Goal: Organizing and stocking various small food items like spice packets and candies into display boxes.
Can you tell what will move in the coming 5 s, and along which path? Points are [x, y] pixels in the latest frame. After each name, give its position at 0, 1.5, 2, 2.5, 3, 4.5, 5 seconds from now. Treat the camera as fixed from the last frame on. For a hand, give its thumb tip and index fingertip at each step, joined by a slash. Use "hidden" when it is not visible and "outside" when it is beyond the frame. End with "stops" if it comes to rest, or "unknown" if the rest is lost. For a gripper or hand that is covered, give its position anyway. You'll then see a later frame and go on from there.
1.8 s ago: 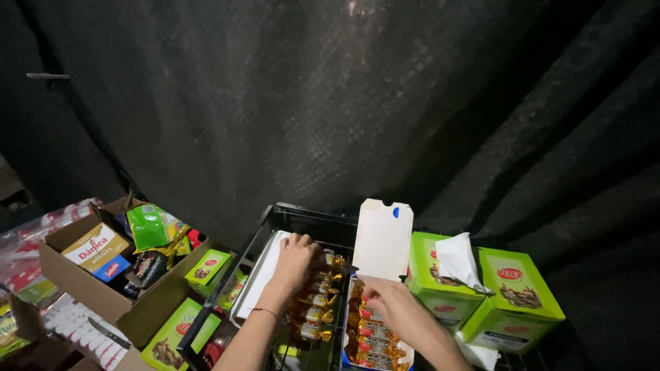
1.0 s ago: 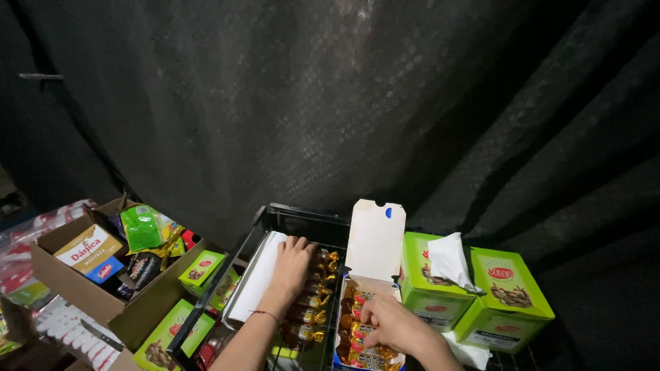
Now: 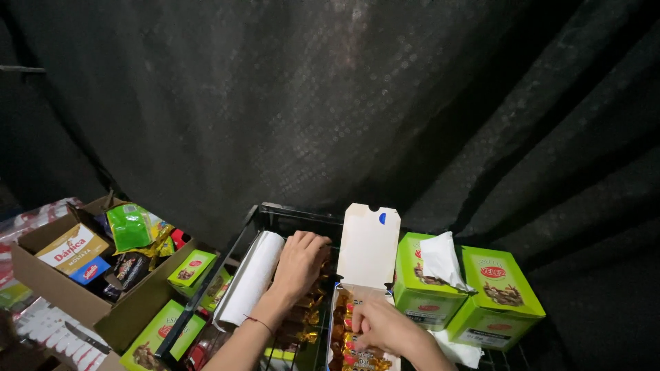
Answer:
gold-wrapped candy: hidden hidden [355, 271] [362, 276] [311, 232] [311, 253] [311, 252]
left hand: [327, 249]/[329, 242] [341, 258]/[342, 258] [355, 287]/[353, 261] [363, 295]/[361, 270] [311, 242]/[307, 228] [287, 263]/[302, 253] [298, 260]/[306, 250]
right hand: [353, 348]/[356, 336] [374, 310]/[357, 298] [359, 289]/[360, 266] [361, 272]/[370, 259] [367, 264]/[372, 246] [346, 330]/[349, 308] [349, 330]/[348, 310]

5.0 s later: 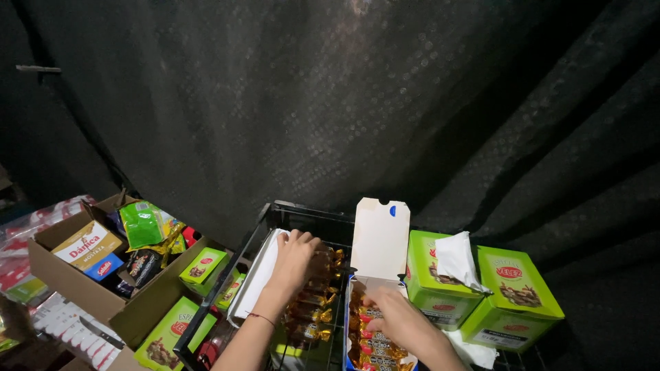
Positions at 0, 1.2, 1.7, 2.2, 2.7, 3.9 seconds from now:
gold-wrapped candy: [369, 302] [371, 282] [362, 267] [324, 264] [319, 262] hidden
left hand: [311, 260]/[319, 250] [372, 298]/[372, 273] [355, 275]/[356, 258] [322, 277]/[317, 263] [299, 272]/[300, 274] [362, 277]/[351, 270]
right hand: [364, 330]/[363, 310] [374, 277]/[374, 270] [404, 263]/[393, 249] [373, 287]/[369, 286] [364, 335]/[365, 307] [369, 318]/[369, 312]

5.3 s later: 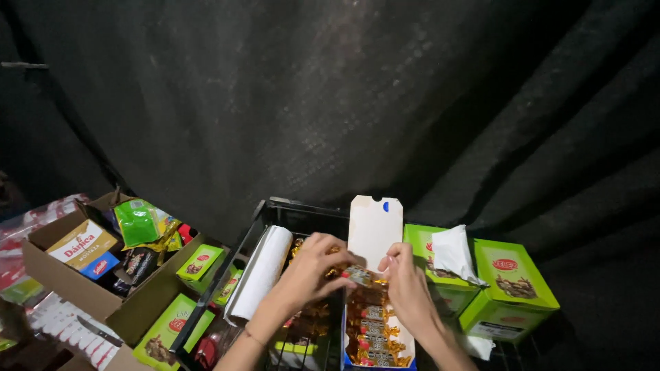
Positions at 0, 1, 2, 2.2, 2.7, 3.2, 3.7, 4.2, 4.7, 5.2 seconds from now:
gold-wrapped candy: [362, 276] [299, 309] hidden hidden hidden hidden hidden hidden hidden hidden
gold-wrapped candy: hidden [374, 344] [373, 344] [372, 345] [368, 341] [378, 294] [372, 284] [309, 271] [311, 281] [312, 281]
left hand: [357, 287]/[359, 264] [297, 366]/[291, 339] [379, 284]/[367, 278] [372, 294]/[365, 286] [374, 296]/[366, 288] [376, 301]/[372, 273] [360, 290]/[366, 276] [319, 276]/[314, 254] [314, 296]/[309, 280] [309, 293]/[302, 276]
right hand: [390, 260]/[387, 261] [365, 318]/[364, 308] [369, 364]/[365, 352] [372, 367]/[366, 355] [362, 350]/[363, 341] [371, 282]/[369, 285] [373, 271]/[383, 257] [360, 297]/[360, 291] [363, 345]/[368, 326] [367, 356]/[368, 338]

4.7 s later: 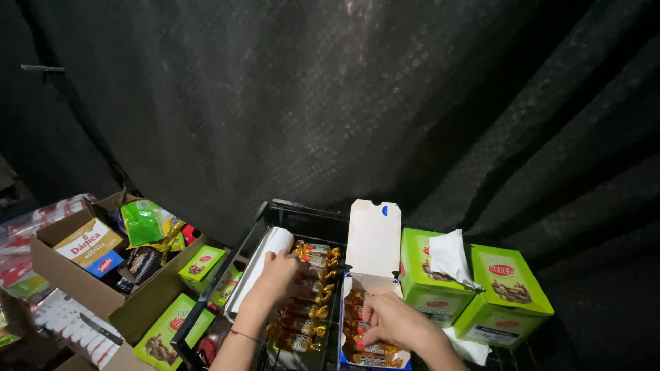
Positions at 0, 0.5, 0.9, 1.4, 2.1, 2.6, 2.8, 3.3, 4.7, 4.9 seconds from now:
gold-wrapped candy: hidden [371, 343] [370, 343] [367, 306] [360, 290] [354, 282] [336, 278] [308, 301] hidden hidden
left hand: [314, 297]/[309, 281] [309, 294]/[303, 277] [309, 293]/[309, 273] [349, 278]/[342, 274] [362, 303]/[359, 281] [349, 294]/[346, 274] [334, 291]/[329, 271] [298, 305]/[304, 291] [370, 289]/[368, 276] [373, 292]/[364, 287]
right hand: [360, 345]/[365, 326] [364, 355]/[366, 339] [365, 363]/[365, 342] [360, 311]/[365, 316] [357, 282]/[369, 246] [370, 276]/[373, 241] [368, 281]/[364, 260] [356, 330]/[363, 316] [361, 322]/[365, 317] [360, 318]/[367, 314]

